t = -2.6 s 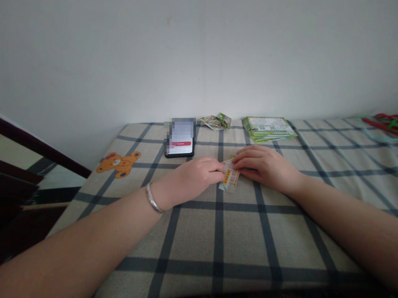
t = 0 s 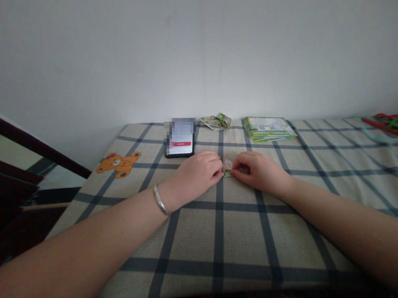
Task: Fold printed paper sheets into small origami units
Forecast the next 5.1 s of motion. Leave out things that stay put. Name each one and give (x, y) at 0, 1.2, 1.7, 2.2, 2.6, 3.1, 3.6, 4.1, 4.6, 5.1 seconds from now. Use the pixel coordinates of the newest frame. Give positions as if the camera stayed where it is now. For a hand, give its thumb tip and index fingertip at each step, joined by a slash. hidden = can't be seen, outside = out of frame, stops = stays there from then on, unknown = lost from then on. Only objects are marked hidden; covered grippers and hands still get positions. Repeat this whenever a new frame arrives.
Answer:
left hand: (222, 173)/(219, 174) (220, 175)/(227, 178) (221, 177)/(226, 176) (220, 178)/(225, 179) (218, 178)/(223, 181) (215, 177)/(219, 182) (210, 173)/(213, 184) (211, 171)/(214, 174) (218, 172)/(225, 157) (221, 180)/(229, 159)
right hand: (234, 171)/(237, 173) (235, 171)/(234, 169) (237, 179)/(232, 180) (247, 176)/(239, 179) (252, 174)/(244, 179) (258, 173)/(248, 179) (260, 174)/(251, 179) (252, 172)/(247, 171) (244, 172)/(239, 167) (240, 173)/(235, 168)

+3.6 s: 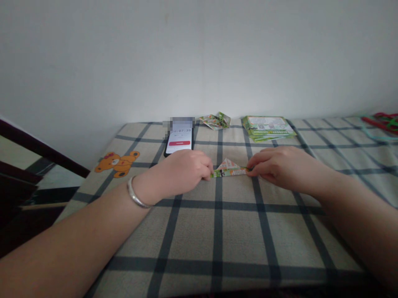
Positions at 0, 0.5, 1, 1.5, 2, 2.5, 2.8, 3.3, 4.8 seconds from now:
left hand: (207, 172)/(211, 183) (209, 170)/(212, 173) (216, 171)/(223, 156) (219, 178)/(227, 157) (219, 176)/(234, 160) (219, 174)/(232, 163) (221, 171)/(224, 168) (221, 169)/(218, 169) (223, 167)/(221, 172)
right hand: (259, 172)/(249, 178) (251, 170)/(245, 169) (242, 170)/(237, 166) (238, 172)/(233, 167) (239, 171)/(237, 167) (240, 169)/(237, 170) (236, 169)/(235, 169) (235, 168)/(234, 168) (235, 166)/(233, 166)

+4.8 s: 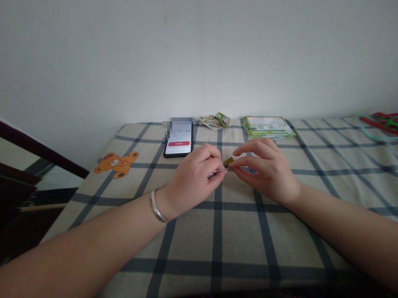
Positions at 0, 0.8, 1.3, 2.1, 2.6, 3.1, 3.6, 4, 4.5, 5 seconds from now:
folded printed paper piece: (226, 166) (228, 169) (228, 167) (229, 165) (223, 168) (222, 163) (229, 153) (227, 155) (223, 155) (223, 158)
left hand: (223, 169)/(222, 173) (226, 172)/(224, 175) (225, 170)/(225, 173) (225, 170)/(225, 171) (223, 171)/(223, 166) (221, 168)/(221, 156) (216, 168)/(222, 149) (214, 167)/(223, 156) (213, 163)/(219, 161) (215, 167)/(225, 160)
right hand: (235, 168)/(234, 168) (235, 169)/(234, 172) (236, 167)/(237, 170) (234, 168)/(232, 164) (234, 169)/(233, 171) (238, 162)/(238, 165) (243, 152)/(245, 154) (239, 155)/(249, 151) (238, 160)/(238, 155) (231, 174)/(229, 166)

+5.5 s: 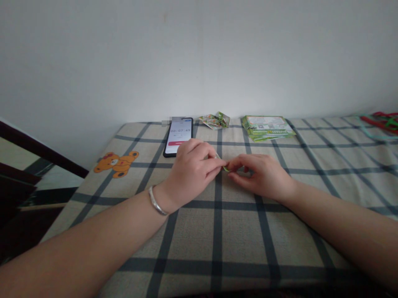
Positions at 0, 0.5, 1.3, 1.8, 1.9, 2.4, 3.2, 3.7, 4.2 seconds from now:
folded printed paper piece: (223, 166) (229, 163) (230, 160) (228, 161) (228, 161) (229, 162) (229, 164) stops
left hand: (221, 165)/(225, 165) (223, 165)/(225, 164) (223, 166)/(223, 164) (222, 166)/(223, 167) (223, 166)/(223, 167) (223, 168)/(222, 169) (223, 167)/(219, 170) (220, 167)/(215, 175) (220, 167)/(216, 174)
right hand: (233, 174)/(230, 171) (237, 168)/(236, 168) (240, 163)/(239, 164) (236, 163)/(233, 161) (236, 163)/(233, 161) (235, 164)/(235, 165) (235, 166)/(237, 165) (235, 166)/(233, 167) (233, 169)/(234, 170)

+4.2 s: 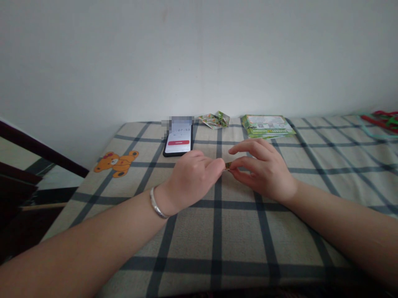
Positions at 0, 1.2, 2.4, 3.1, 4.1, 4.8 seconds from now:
left hand: (220, 167)/(216, 173) (224, 166)/(220, 168) (219, 164)/(219, 163) (223, 170)/(223, 171) stops
right hand: (233, 169)/(234, 169) (232, 166)/(231, 163) (238, 163)/(238, 165) (235, 162)/(233, 171) (234, 169)/(236, 172) (233, 171)/(234, 173)

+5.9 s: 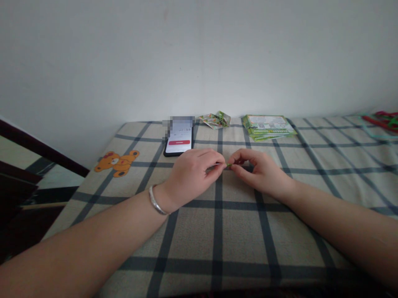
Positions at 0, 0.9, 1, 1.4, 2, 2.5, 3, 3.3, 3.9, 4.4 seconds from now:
folded printed paper piece: (226, 166) (223, 156) (223, 156) (221, 156) (222, 151) (225, 151) (223, 162) (224, 162) (224, 168) (226, 166)
left hand: (222, 165)/(222, 168) (217, 164)/(213, 167) (218, 164)/(214, 166) (222, 166)/(220, 163) (218, 161)/(223, 158) (221, 166)/(232, 159) (222, 165)/(223, 156) (220, 163)/(220, 164) (223, 169)/(222, 169) (223, 167)/(221, 168)
right hand: (234, 168)/(229, 168) (236, 160)/(236, 158) (235, 163)/(230, 159) (231, 169)/(223, 162) (229, 172)/(224, 158) (238, 160)/(237, 159) (236, 163)/(235, 165) (234, 165)/(235, 165) (235, 169)/(231, 170) (234, 162)/(232, 168)

